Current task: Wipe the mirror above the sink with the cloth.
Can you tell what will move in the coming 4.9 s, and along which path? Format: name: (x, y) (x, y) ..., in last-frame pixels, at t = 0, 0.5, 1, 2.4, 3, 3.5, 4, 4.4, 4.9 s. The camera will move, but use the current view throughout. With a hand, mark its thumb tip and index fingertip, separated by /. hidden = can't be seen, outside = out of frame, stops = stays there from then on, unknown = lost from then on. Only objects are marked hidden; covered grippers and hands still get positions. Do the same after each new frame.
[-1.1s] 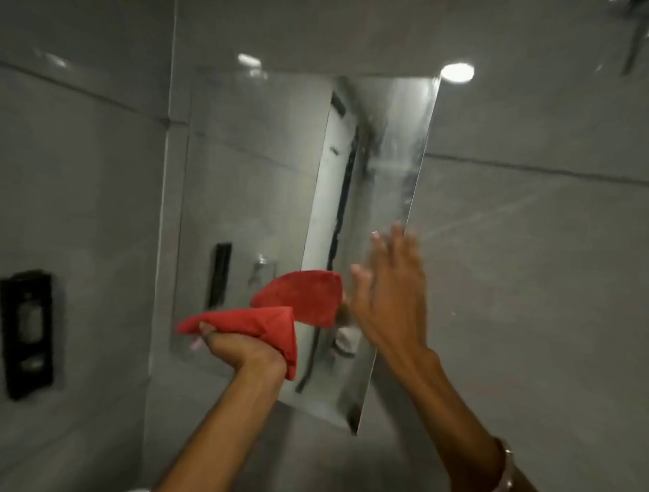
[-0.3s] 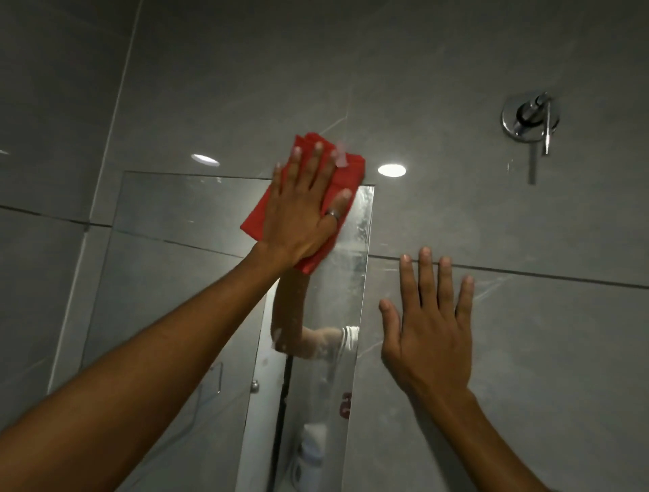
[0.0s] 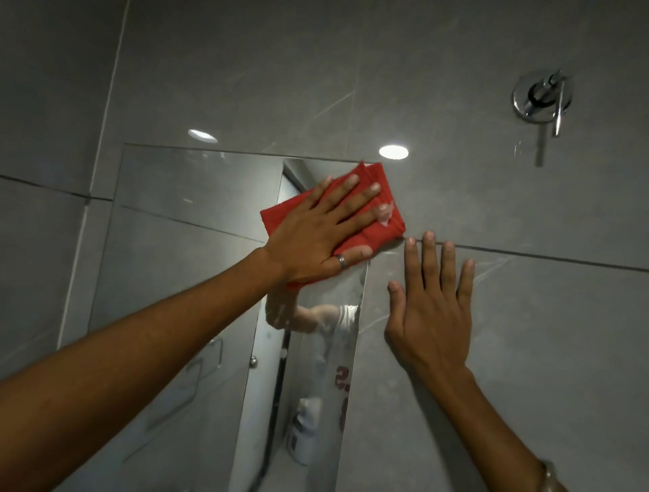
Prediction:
red cloth: (337, 219) (322, 208) (323, 282) (323, 200) (202, 189) (178, 230) (147, 303) (158, 353) (104, 436)
left hand: (367, 250)/(379, 201) (342, 237)/(366, 192) (345, 323)/(367, 276) (353, 207)/(355, 162) (220, 170)/(205, 139) (205, 223)/(194, 181) (163, 301)/(150, 260) (188, 346)/(149, 312) (120, 424)/(98, 407)
right hand: (397, 281)/(422, 239) (405, 292)/(425, 250) (403, 310)/(423, 267) (382, 262)/(406, 223) (371, 278)/(391, 236) (372, 278)/(393, 236) (366, 333)/(389, 292) (361, 361)/(383, 318) (365, 441)/(378, 398)

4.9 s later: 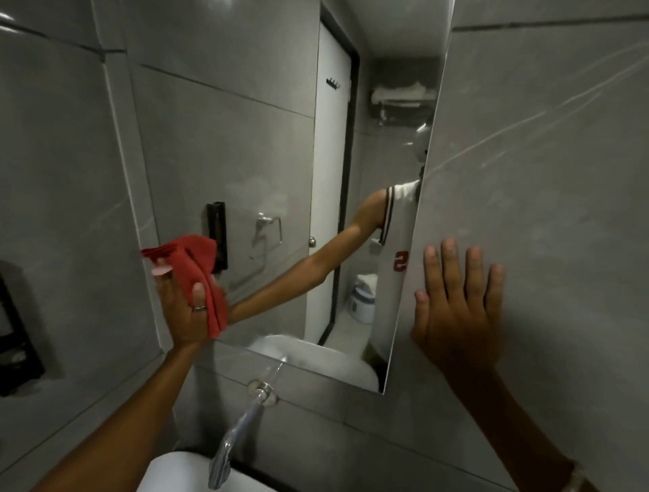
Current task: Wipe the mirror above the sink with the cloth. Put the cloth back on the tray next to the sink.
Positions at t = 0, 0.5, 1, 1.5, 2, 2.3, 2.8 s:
red cloth: (191, 285) (307, 326) (352, 248) outside (372, 301) (367, 401) outside
left hand: (200, 276)/(181, 265) (323, 320)/(283, 305) (366, 278)/(388, 240) (396, 22)/outside (373, 330)/(405, 306) (369, 430)/(392, 399) outside
right hand: (426, 289)/(443, 248) (424, 286)/(439, 246) (482, 224)/(486, 174) (464, 195)/(493, 130) (469, 213)/(494, 163) (451, 391)/(452, 364) outside

